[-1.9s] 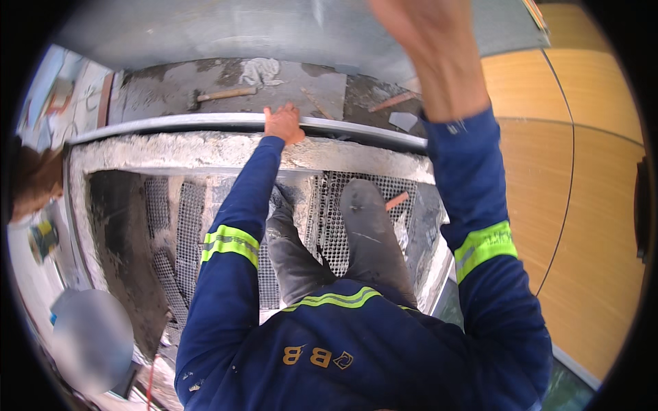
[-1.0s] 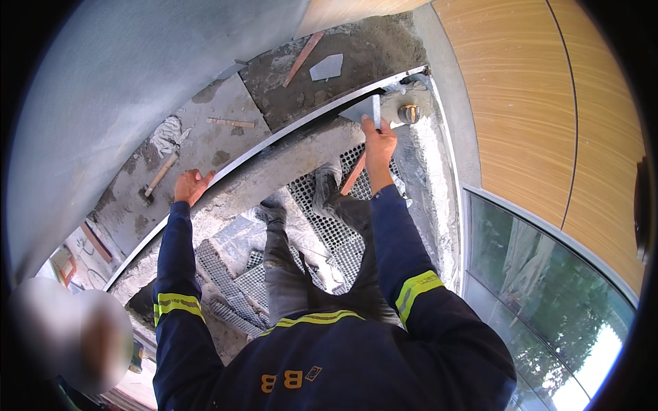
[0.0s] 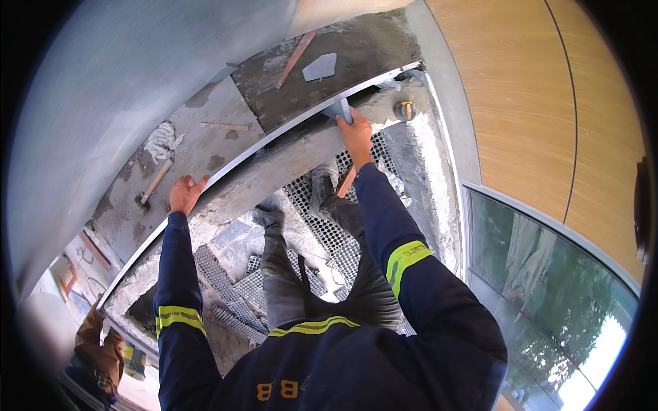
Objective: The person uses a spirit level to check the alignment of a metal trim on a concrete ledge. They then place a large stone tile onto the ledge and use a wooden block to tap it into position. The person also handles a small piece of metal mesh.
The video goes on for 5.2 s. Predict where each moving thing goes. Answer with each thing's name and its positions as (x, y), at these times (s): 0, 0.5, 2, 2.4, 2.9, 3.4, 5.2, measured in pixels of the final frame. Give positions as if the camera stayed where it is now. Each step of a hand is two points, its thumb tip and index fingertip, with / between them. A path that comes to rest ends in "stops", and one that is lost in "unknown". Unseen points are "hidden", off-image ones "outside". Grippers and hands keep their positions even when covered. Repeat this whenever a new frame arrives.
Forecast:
pale thin wooden stick: (224, 126) (224, 126) (224, 126) (224, 126) (224, 126) (224, 126) (281, 88)
long dark stone slab: (242, 158) (243, 156) (241, 159) (229, 168) (230, 169) (227, 171) (274, 137)
left hand: (205, 178)/(191, 189) (202, 183)/(209, 175) (207, 177)/(214, 172) (209, 179)/(215, 174) (226, 163)/(222, 165) (224, 167)/(222, 169) (287, 116)/(282, 114)
right hand: (338, 116)/(347, 106) (339, 117)/(347, 109) (328, 109)/(343, 93) (255, 140)/(264, 139) (257, 135)/(264, 130) (248, 109)/(254, 105) (286, 103)/(283, 102)

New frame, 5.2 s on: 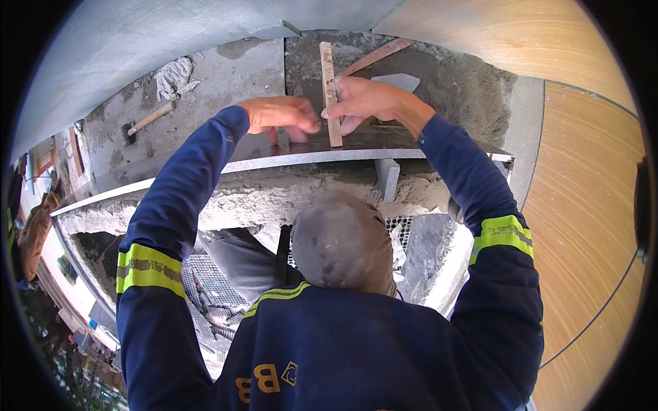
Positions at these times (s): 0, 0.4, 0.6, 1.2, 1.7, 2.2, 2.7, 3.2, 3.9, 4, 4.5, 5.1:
pale thin wooden stick: (330, 95) (326, 93) (327, 92) (327, 93) (322, 90) (299, 97) (304, 112) (312, 131) (286, 141) (279, 144) stops
reddish wooden batten: (375, 57) (375, 57) (375, 57) (370, 73) (363, 62) (358, 35) (301, 54) (306, 102) (312, 127) (308, 128) (268, 74) (284, 74)
long dark stone slab: (288, 154) (290, 157) (283, 160) (271, 162) (272, 156) (271, 155) (261, 156) (257, 161) (239, 159) (233, 160) (238, 164) (245, 163)
left hand: (318, 136)/(316, 125) (338, 126)/(342, 116) (337, 129)/(342, 118) (338, 128)/(339, 125) (332, 126)/(336, 121) (310, 127)/(315, 121) (309, 129)/(313, 112) (316, 132)/(316, 126) (286, 135)/(286, 135) (282, 138)/(278, 137) stops
right hand: (327, 117)/(324, 111) (333, 113)/(330, 113) (361, 66)/(362, 64) (365, 59)/(366, 63) (356, 53)/(367, 59) (345, 52)/(370, 43) (303, 71)/(320, 55) (295, 109)/(303, 112) (282, 131)/(283, 132) (276, 134)/(277, 133) (261, 85)/(265, 80) (271, 67)/(283, 63)

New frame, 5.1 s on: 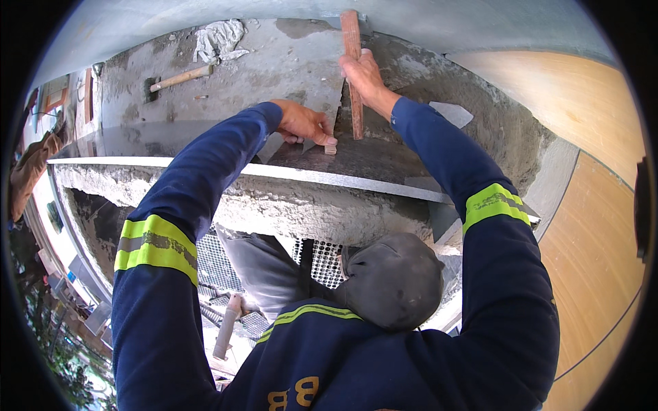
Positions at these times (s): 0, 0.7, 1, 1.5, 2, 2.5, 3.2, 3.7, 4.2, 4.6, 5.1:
reddish wooden batten: (354, 74) (334, 77) (335, 81) (336, 80) (337, 75) (337, 73) (338, 71) (337, 75) (337, 73) (337, 72) (337, 78)
left hand: (339, 146)/(324, 139) (339, 145)/(316, 138) (336, 147)/(317, 129) (340, 150)/(331, 137) (341, 156)/(334, 140) (344, 154)/(334, 142) (341, 153)/(337, 140) (339, 155)/(331, 145) (334, 151)/(326, 141) (334, 144)/(326, 137) (345, 157)/(342, 146)
right hand: (339, 61)/(350, 60) (324, 61)/(339, 65) (327, 66)/(346, 65) (325, 67)/(346, 66) (328, 124)/(332, 125) (335, 122)/(341, 120) (337, 123)/(340, 121) (332, 130)/(337, 125) (328, 123)/(337, 119) (323, 119)/(329, 117) (324, 110)/(334, 112)

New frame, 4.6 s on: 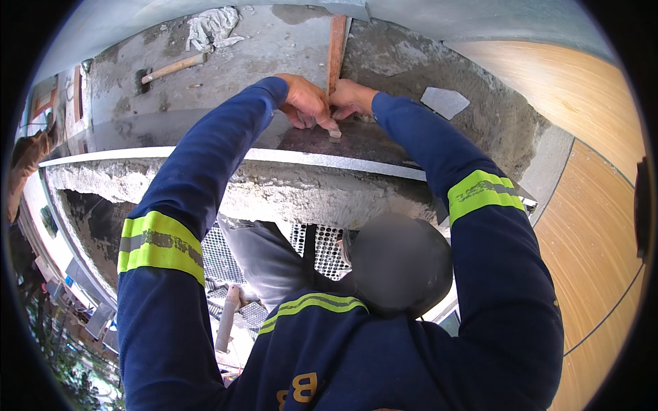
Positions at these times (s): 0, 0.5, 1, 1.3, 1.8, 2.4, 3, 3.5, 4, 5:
long dark stone slab: (288, 142) (287, 153) (287, 153) (286, 155) (290, 159) (219, 137) (281, 142) (282, 127) (322, 124) (437, 176)
small dark shim: hidden hidden hidden hidden hidden hidden (358, 121) (338, 335) (416, 374) (524, 202)
left hand: (336, 129)/(326, 121) (348, 141)/(342, 130) (346, 141)/(336, 123) (345, 141)/(335, 124) (352, 141)/(341, 132) (349, 141)/(339, 131) (254, 141)/(251, 135) (226, 162)/(236, 112) (303, 127)/(310, 93) (474, 179)/(462, 161)
right hand: (322, 104)/(327, 102) (322, 96)/(332, 97) (332, 103)/(335, 104) (333, 104)/(335, 104) (331, 108)/(336, 104) (332, 107)/(339, 105) (358, 141)/(362, 129) (340, 341)/(346, 330) (416, 376)/(424, 367) (522, 203)/(531, 205)

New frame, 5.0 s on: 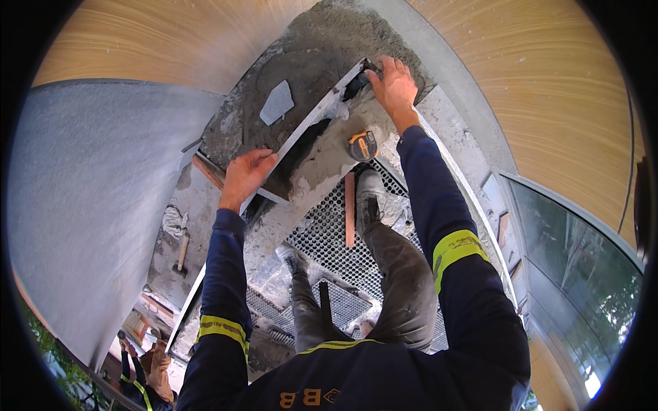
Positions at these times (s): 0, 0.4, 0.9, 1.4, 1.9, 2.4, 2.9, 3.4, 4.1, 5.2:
long dark stone slab: (250, 195) (252, 191) (257, 177) (276, 156) (270, 161) (252, 186) (242, 199) (209, 254) (210, 239) (213, 251)
small dark shim: (372, 70) (378, 95) (384, 129) (380, 132) (377, 132) (376, 127) (418, 225) hidden hidden hidden
left hand: (272, 158)/(267, 155) (283, 150)/(274, 153) (307, 125)/(307, 119) (295, 127)/(300, 125) (291, 130)/(296, 129) (287, 130)/(292, 130) (260, 142)/(257, 150) (198, 224)/(212, 224) (193, 229)/(199, 218) (204, 259)/(206, 248)
right hand: (370, 74)/(382, 59) (384, 105)/(391, 94) (376, 125)/(382, 121) (374, 130)/(378, 121) (373, 130)/(377, 121) (372, 125)/(376, 115) (413, 233)/(422, 218) (340, 371)/(343, 365) (312, 389)/(320, 379) (372, 327)/(380, 317)

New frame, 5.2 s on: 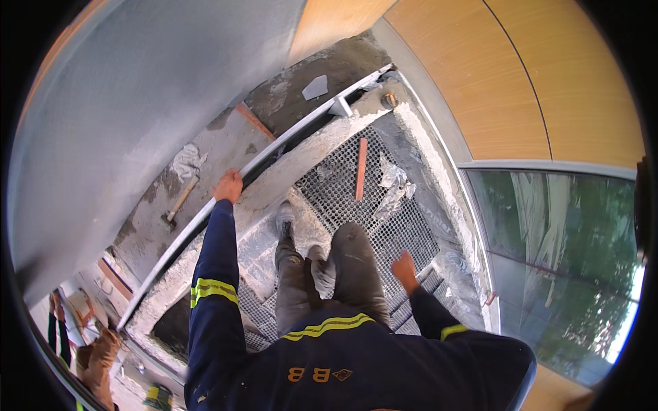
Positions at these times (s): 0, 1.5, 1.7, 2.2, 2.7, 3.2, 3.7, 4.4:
long dark stone slab: (247, 170) (202, 210) (197, 212) (182, 240) (175, 251) (178, 247) (181, 244) (186, 236)
left hand: (238, 173)/(237, 169) (308, 326)/(303, 326) (260, 309)/(250, 308) (178, 275)/(147, 265) (188, 287)/(150, 265) stops
right hand: (389, 263)/(395, 252) (255, 166)/(248, 158) (255, 164)/(252, 158) (260, 162)/(260, 155) (205, 229)/(208, 202) (214, 224)/(208, 204) (211, 228)/(205, 207) (205, 232)/(200, 215)

